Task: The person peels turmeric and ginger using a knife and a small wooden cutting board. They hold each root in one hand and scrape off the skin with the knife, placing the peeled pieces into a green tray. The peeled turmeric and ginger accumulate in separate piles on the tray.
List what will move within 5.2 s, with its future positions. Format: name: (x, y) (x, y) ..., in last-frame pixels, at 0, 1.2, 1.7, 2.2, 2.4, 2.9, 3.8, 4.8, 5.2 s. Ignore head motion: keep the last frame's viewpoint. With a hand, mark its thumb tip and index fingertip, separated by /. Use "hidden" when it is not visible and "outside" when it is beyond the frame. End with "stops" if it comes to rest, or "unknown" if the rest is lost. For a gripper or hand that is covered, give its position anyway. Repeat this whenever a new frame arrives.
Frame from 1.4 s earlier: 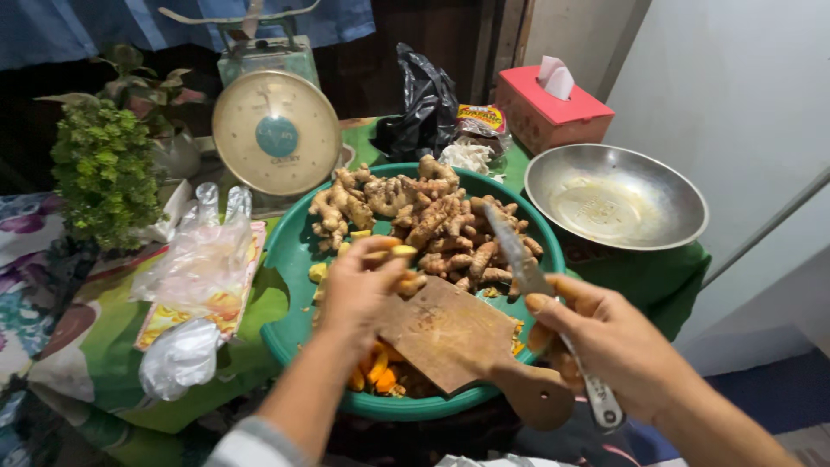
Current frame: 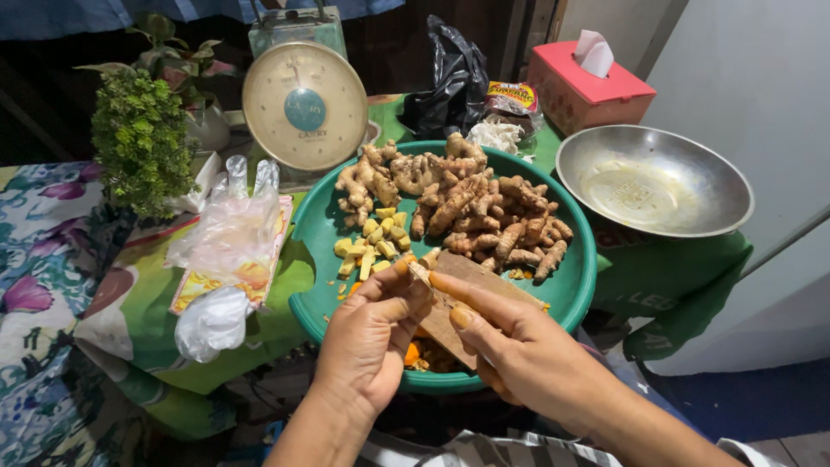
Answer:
steel kitchen knife: (469, 311) (471, 310) (481, 313) (493, 312) (469, 308) (470, 311) (478, 316) (500, 322) (467, 319)
small ginger chunk: (419, 274) (428, 278) (433, 288) (424, 279) (419, 276) (423, 277) (437, 288) (426, 283) (418, 281)
left hand: (412, 297)/(409, 267) (422, 286)/(423, 271) (425, 288)/(438, 275) (414, 280)/(412, 267) (412, 281)/(404, 267) (421, 287)/(410, 271) (425, 281)/(422, 269) (415, 288)/(416, 273) (414, 290)/(409, 273)
right hand: (459, 328)/(431, 281) (466, 311)/(438, 276) (474, 304)/(442, 273) (479, 285)/(471, 298) (464, 309)/(442, 276) (461, 312)/(440, 282) (466, 302)/(444, 279) (483, 283)/(468, 301) (456, 319)/(431, 285)

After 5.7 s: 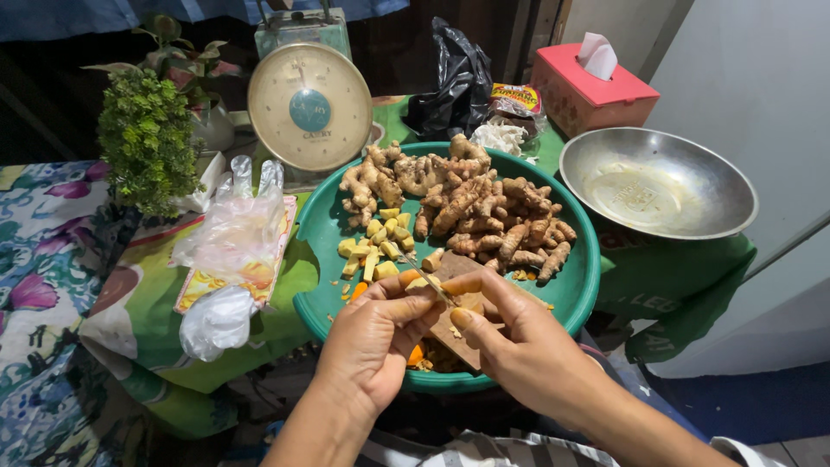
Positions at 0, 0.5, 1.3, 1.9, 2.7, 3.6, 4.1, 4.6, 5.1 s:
steel kitchen knife: (475, 324) (483, 322) (487, 322) (500, 325) (470, 320) (471, 324) (480, 321) (507, 319) (473, 315)
small ginger chunk: (423, 285) (437, 292) (445, 303) (446, 295) (426, 282) (431, 288) (443, 292) (442, 287) (434, 276)
left hand: (426, 294)/(421, 278) (431, 294)/(429, 279) (437, 308)/(443, 279) (435, 297)/(441, 278) (417, 290)/(418, 278) (424, 295)/(426, 280) (434, 296)/(437, 281) (430, 288)/(431, 271) (429, 288)/(429, 273)
right hand: (455, 314)/(443, 296) (462, 303)/(448, 293) (477, 299)/(463, 295) (492, 291)/(477, 312) (465, 317)/(443, 288) (453, 313)/(438, 293) (462, 305)/(444, 286) (491, 285)/(483, 314) (464, 311)/(442, 270)

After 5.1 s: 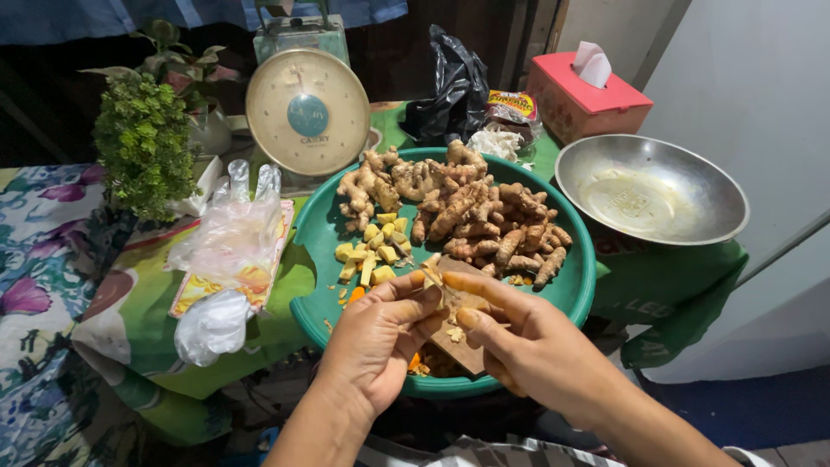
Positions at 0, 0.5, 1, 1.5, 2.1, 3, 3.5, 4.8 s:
steel kitchen knife: (471, 320) (471, 317) (481, 322) (497, 320) (477, 324) (489, 321) stops
small ginger chunk: (432, 282) (434, 288) (447, 297) (442, 295) (439, 308) (455, 309) (446, 294) (453, 303)
left hand: (428, 293)/(427, 278) (431, 297)/(432, 278) (448, 302)/(449, 288) (430, 291)/(435, 278) (433, 299)/(433, 285) (452, 304)/(458, 297) (436, 297)/(437, 283) (449, 296)/(455, 283)
right hand: (463, 316)/(440, 275) (465, 316)/(442, 287) (465, 308)/(450, 292) (484, 290)/(477, 305) (461, 313)/(440, 288) (474, 294)/(464, 298) (474, 292)/(463, 297) (475, 299)/(453, 286)

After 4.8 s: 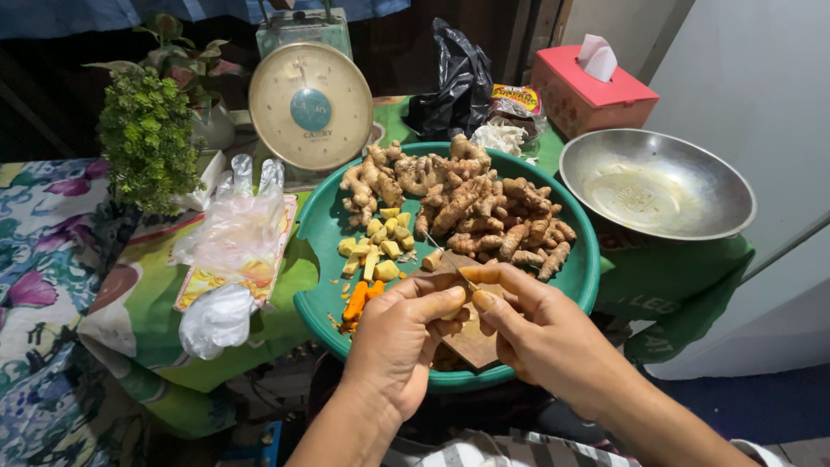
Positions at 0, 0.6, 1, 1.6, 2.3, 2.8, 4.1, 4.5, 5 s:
steel kitchen knife: (493, 315) (495, 315) (496, 318) (498, 323) (480, 323) (483, 321) (494, 327) (489, 331) (487, 335)
small ginger chunk: (458, 300) (462, 302) (462, 302) (454, 290) (440, 290) (443, 294) (448, 291) (443, 293) (441, 297)
left hand: (454, 293)/(460, 280) (456, 296)/(460, 281) (457, 294)/(463, 285) (442, 293)/(441, 279) (426, 294)/(431, 273) (433, 296)/(437, 275) (437, 294)/(437, 279) (434, 296)/(432, 282) (431, 300)/(427, 291)
right hand: (480, 296)/(457, 283) (482, 296)/(464, 288) (482, 292)/(467, 292) (490, 296)/(466, 290) (467, 316)/(446, 284) (472, 314)/(453, 293) (481, 298)/(458, 294) (478, 305)/(457, 305) (475, 309)/(455, 312)

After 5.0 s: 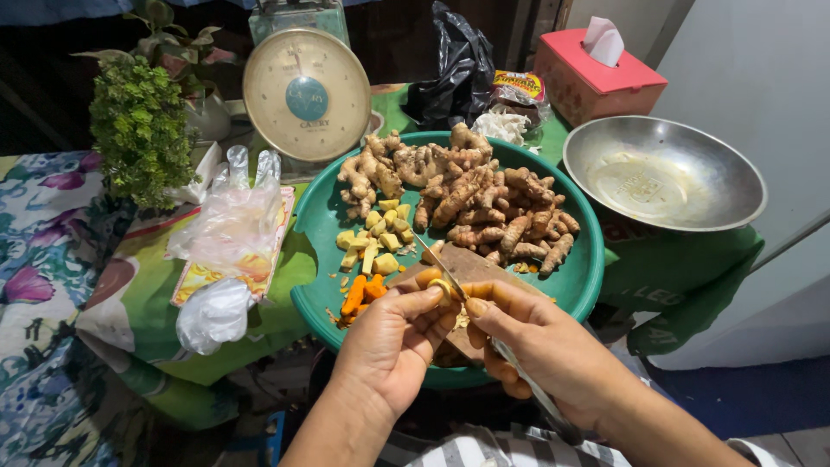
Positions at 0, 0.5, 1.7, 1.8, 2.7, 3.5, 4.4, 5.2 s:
steel kitchen knife: (488, 328) (483, 328) (492, 319) (494, 317) (495, 307) (483, 309) (484, 304) (503, 308)
small ginger chunk: (441, 289) (440, 286) (449, 277) (449, 269) (453, 267) (442, 266) (456, 273) (449, 271)
left hand: (430, 291)/(426, 283) (431, 291)/(431, 270) (441, 278)/(439, 268) (442, 270)/(444, 260) (446, 270)/(444, 254) (435, 274)/(433, 258) (447, 277)/(450, 258) (433, 272)/(442, 260)
right hand: (475, 302)/(455, 305) (471, 307)/(452, 294) (480, 293)/(462, 284) (483, 290)/(461, 277) (482, 279)/(468, 270) (478, 300)/(453, 261) (474, 295)/(457, 268) (501, 287)/(485, 275)

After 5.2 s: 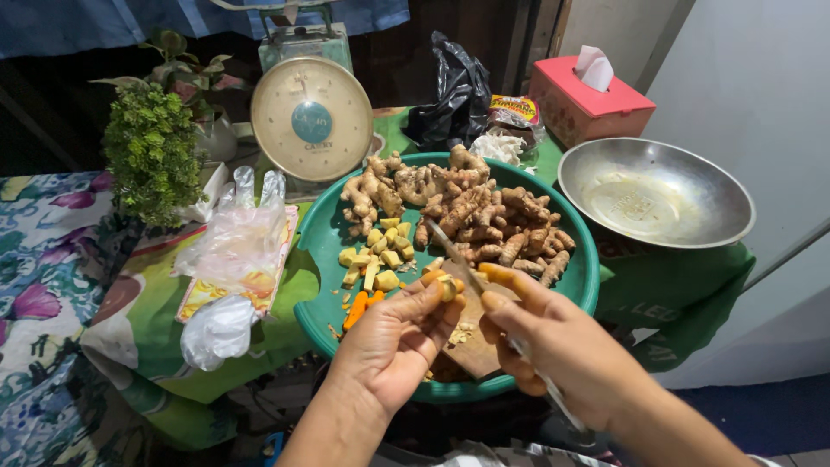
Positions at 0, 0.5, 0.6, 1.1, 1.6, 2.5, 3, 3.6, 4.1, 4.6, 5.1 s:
steel kitchen knife: (501, 323) (481, 323) (484, 323) (493, 323) (499, 326) (504, 327) (532, 329) (538, 329) (532, 338) (525, 333) (534, 314)
small ginger chunk: (447, 287) (445, 285) (449, 290) (457, 296) (452, 286) (464, 302) (348, 281) (368, 257) (360, 259) stops
short stubby ginger piece: (433, 266) (433, 266) (433, 266) (433, 266) (433, 266) (433, 266) (433, 266) (433, 266) (433, 254) (440, 241) (470, 265)
left hand: (432, 288)/(441, 276) (438, 294)/(438, 279) (441, 296)/(439, 284) (455, 303)/(457, 288) (443, 294)/(447, 280) (454, 309)/(461, 287) (357, 298)/(347, 267) (369, 264)/(358, 242) (431, 270)/(434, 253) (439, 256)/(440, 239) (462, 259)/(455, 243)
right hand: (497, 302)/(483, 291) (468, 311)/(453, 288) (465, 307)/(456, 292) (474, 302)/(466, 302) (491, 306)/(472, 285) (492, 296)/(480, 300) (521, 288)/(510, 319) (523, 296)/(512, 311) (512, 312)/(500, 313) (509, 299)/(499, 332) (523, 267)/(503, 286)

